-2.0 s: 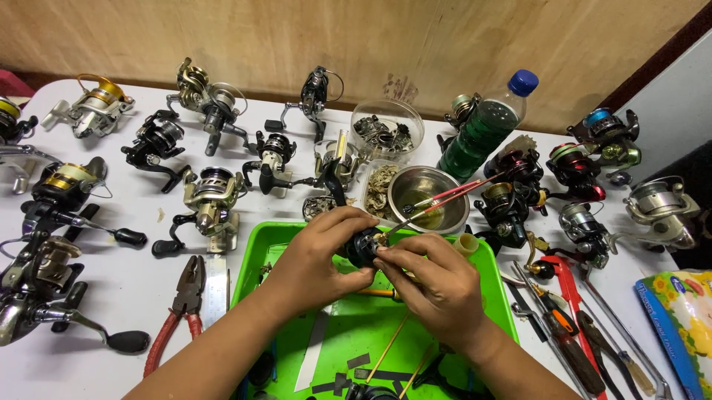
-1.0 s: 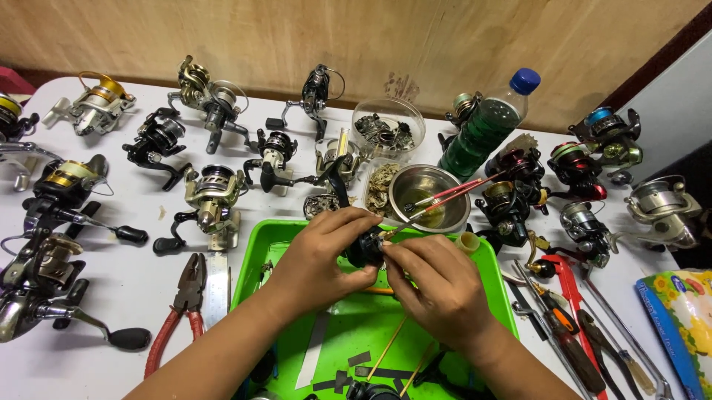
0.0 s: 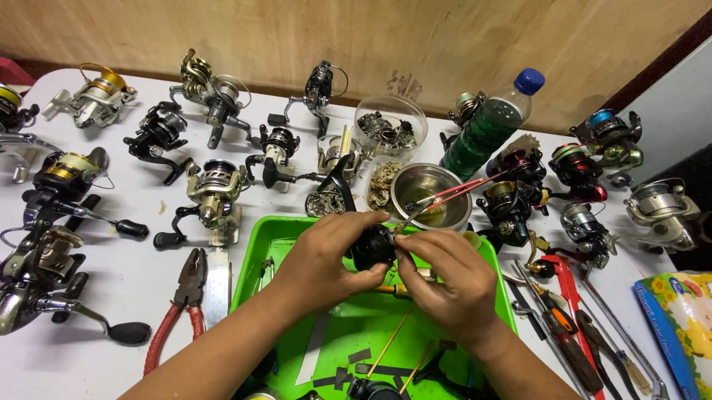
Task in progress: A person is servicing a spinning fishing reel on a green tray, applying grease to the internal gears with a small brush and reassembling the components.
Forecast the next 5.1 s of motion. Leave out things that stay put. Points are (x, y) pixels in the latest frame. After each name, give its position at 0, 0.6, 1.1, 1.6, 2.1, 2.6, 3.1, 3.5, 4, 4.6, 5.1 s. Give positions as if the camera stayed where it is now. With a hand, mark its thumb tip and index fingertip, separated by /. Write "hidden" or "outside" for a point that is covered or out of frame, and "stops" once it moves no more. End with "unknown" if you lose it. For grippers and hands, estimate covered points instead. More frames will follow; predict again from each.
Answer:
black spinning reel body: (372, 247) (374, 241) (378, 236) (379, 234) (380, 237) (384, 242) (387, 245) (388, 245) (390, 255) (391, 275) (392, 276)
small silver pawl: (391, 244) (393, 245) (393, 245) (394, 249) (392, 250) (391, 255) (397, 262) (398, 262) (395, 263) (394, 279) (397, 280)
left hand: (383, 266)/(386, 219) (380, 261)/(383, 232) (380, 256)/(379, 236) (373, 255)/(386, 242) (379, 260)/(388, 237) (382, 266)/(384, 244) (379, 268)/(385, 261) (378, 270)/(389, 257) (384, 277)/(386, 250) (387, 301)/(394, 266) (386, 303)/(390, 273)
right hand: (400, 253)/(400, 240) (404, 253)/(402, 246) (406, 252)/(406, 250) (403, 255)/(405, 248) (404, 257)/(406, 247) (403, 262)/(405, 250) (404, 267)/(407, 260) (403, 267)/(410, 258) (417, 263)/(413, 261) (410, 274)/(398, 265) (411, 273)/(401, 258)

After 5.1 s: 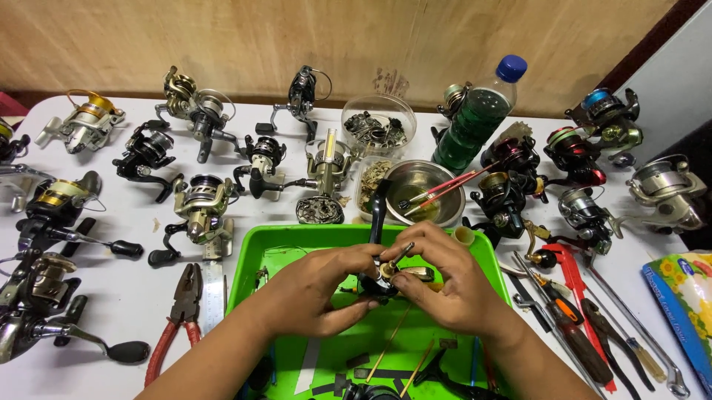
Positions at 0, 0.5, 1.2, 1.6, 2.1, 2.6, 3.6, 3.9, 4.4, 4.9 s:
black spinning reel body: (377, 279) (380, 284) (383, 285) (382, 284) (380, 278) (362, 255) (361, 255) (361, 263) (362, 266) (354, 251)
small silver pawl: (382, 283) (384, 289) (388, 291) (387, 290) (384, 281) (380, 257) (387, 267) hidden hidden hidden
left hand: (374, 307)/(374, 276) (375, 311)/(385, 268) (378, 312)/(384, 285) (377, 312)/(377, 283) (379, 303)/(378, 267) (367, 274)/(366, 232) (364, 275)/(365, 232) (368, 282)/(369, 242) (368, 288)/(373, 242) (360, 269)/(363, 230)
right hand: (395, 275)/(385, 260) (396, 280)/(390, 272) (398, 279)/(395, 268) (396, 278)/(394, 269) (400, 274)/(394, 260) (380, 273)/(381, 248) (395, 282)/(392, 273) (394, 285)/(389, 273) (396, 291)/(387, 290) (414, 340)/(391, 325)

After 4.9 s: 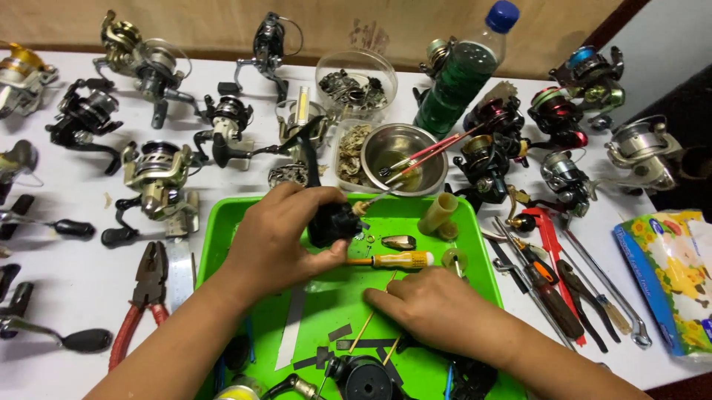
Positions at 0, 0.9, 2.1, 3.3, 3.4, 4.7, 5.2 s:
pink-handled grease brush: (458, 270) (467, 309) (497, 238) (499, 237) (475, 231) (440, 245) (440, 250)
right hand: (396, 309)/(372, 295) (472, 302)/(469, 309) (478, 248)/(478, 240) (458, 243)/(467, 231) (437, 234)/(444, 225) (409, 240)/(413, 238) (409, 239)/(420, 240)

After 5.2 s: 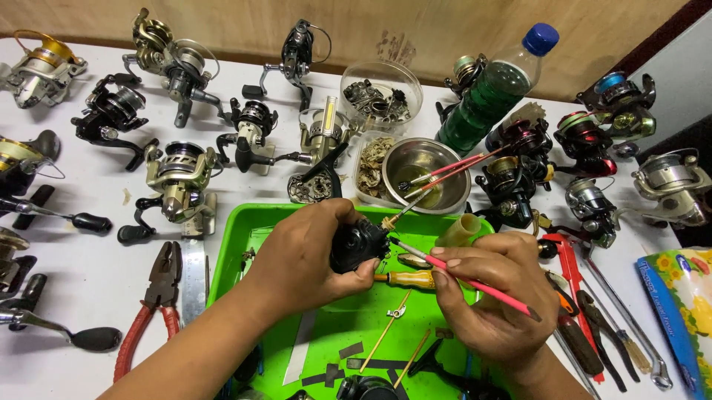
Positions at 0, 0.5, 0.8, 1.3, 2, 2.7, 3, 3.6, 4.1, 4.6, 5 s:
black spinning reel body: (358, 244) (359, 246) (358, 244) (359, 248) (360, 249) (359, 225) stops
pink-handled grease brush: (469, 279) (470, 279) (470, 280) (463, 280) (474, 278) (479, 288) (473, 288) (469, 292) (469, 302) (465, 300) (463, 299)
left hand: (371, 264)/(352, 216) (371, 266)/(356, 216) (370, 262)/(350, 214) (370, 271)/(351, 221) (371, 273)/(349, 225) (370, 232)/(376, 244) (375, 235)/(375, 251) (376, 245)/(376, 256) (363, 236)/(365, 240) (359, 242)/(364, 235) (361, 245)/(364, 234)
right hand: (438, 265)/(449, 267) (438, 264)/(453, 267) (441, 263)/(451, 267) (430, 262)/(439, 265) (440, 265)/(457, 266) (446, 271)/(460, 274) (442, 271)/(453, 272) (439, 275)/(447, 278) (439, 284)/(445, 287) (435, 288)/(441, 287) (432, 282)/(438, 283)

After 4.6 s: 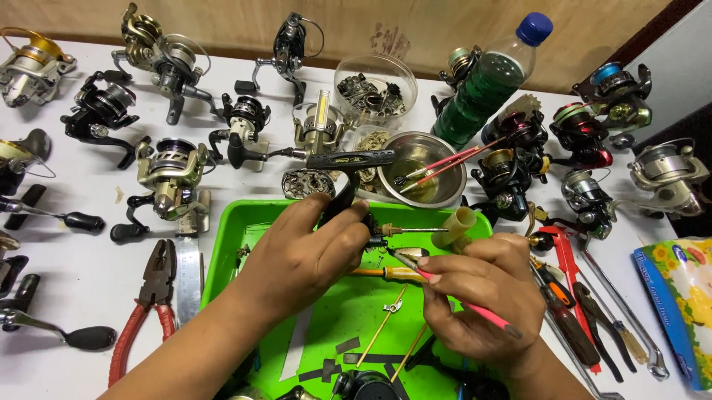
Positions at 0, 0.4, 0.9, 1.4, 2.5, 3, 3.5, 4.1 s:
black spinning reel body: (356, 220) (357, 223) (356, 236) (349, 232) (339, 218) (346, 210) (350, 213) (352, 219)
pink-handled grease brush: (458, 294) (457, 293) (462, 295) (582, 308) hidden hidden (483, 346) (483, 346)
small silver pawl: (393, 307) (393, 307) (393, 307) (393, 307) (393, 307) (393, 306) (393, 238) (362, 227)
left hand: (353, 237)/(358, 230) (355, 240)/(357, 229) (359, 251)/(355, 211) (358, 251)/(348, 202) (350, 240)/(319, 206) (351, 237)/(324, 201) (351, 243)/(332, 208) (355, 248)/(350, 196)
right hand: (429, 283)/(435, 282) (426, 276)/(432, 277) (432, 274)/(441, 280) (545, 279)/(561, 289) (436, 316)/(436, 304) (405, 311)/(407, 304) (404, 253)/(409, 245) (373, 238)/(380, 235)

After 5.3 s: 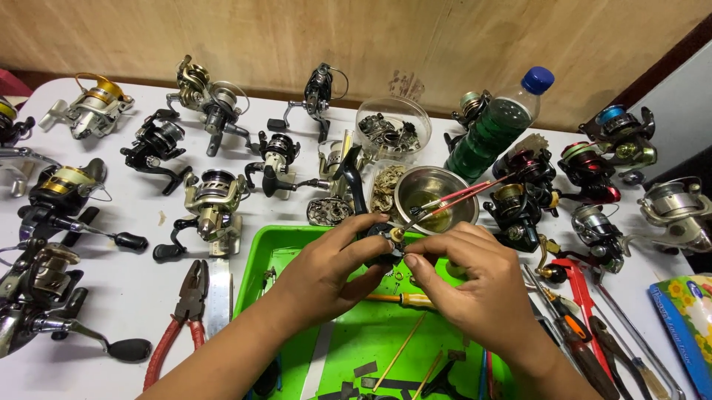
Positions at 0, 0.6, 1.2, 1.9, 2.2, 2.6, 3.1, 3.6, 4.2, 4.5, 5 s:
black spinning reel body: (378, 241) (389, 258) (391, 269) (395, 273) (396, 276) (398, 276) (397, 272) (396, 268) stops
small silver pawl: (398, 253) (399, 261) (398, 267) (399, 267) (399, 271) (401, 269) (399, 265) (399, 262) (393, 257) stops
left hand: (383, 266)/(387, 244) (389, 282)/(391, 256) (387, 296)/(392, 256) (390, 299)/(388, 255) (393, 301)/(398, 252) (394, 302)/(398, 253) (394, 298)/(390, 245) (392, 298)/(387, 242) (389, 291)/(384, 236) stops
right hand: (408, 256)/(411, 258) (409, 255)/(396, 235) (407, 263)/(399, 249) (408, 270)/(404, 254) (409, 272)/(406, 257) (414, 270)/(405, 256) (413, 266)/(405, 252) (412, 261)/(405, 250) (414, 253)/(412, 250) (411, 257)/(415, 256) (415, 255)/(419, 259)

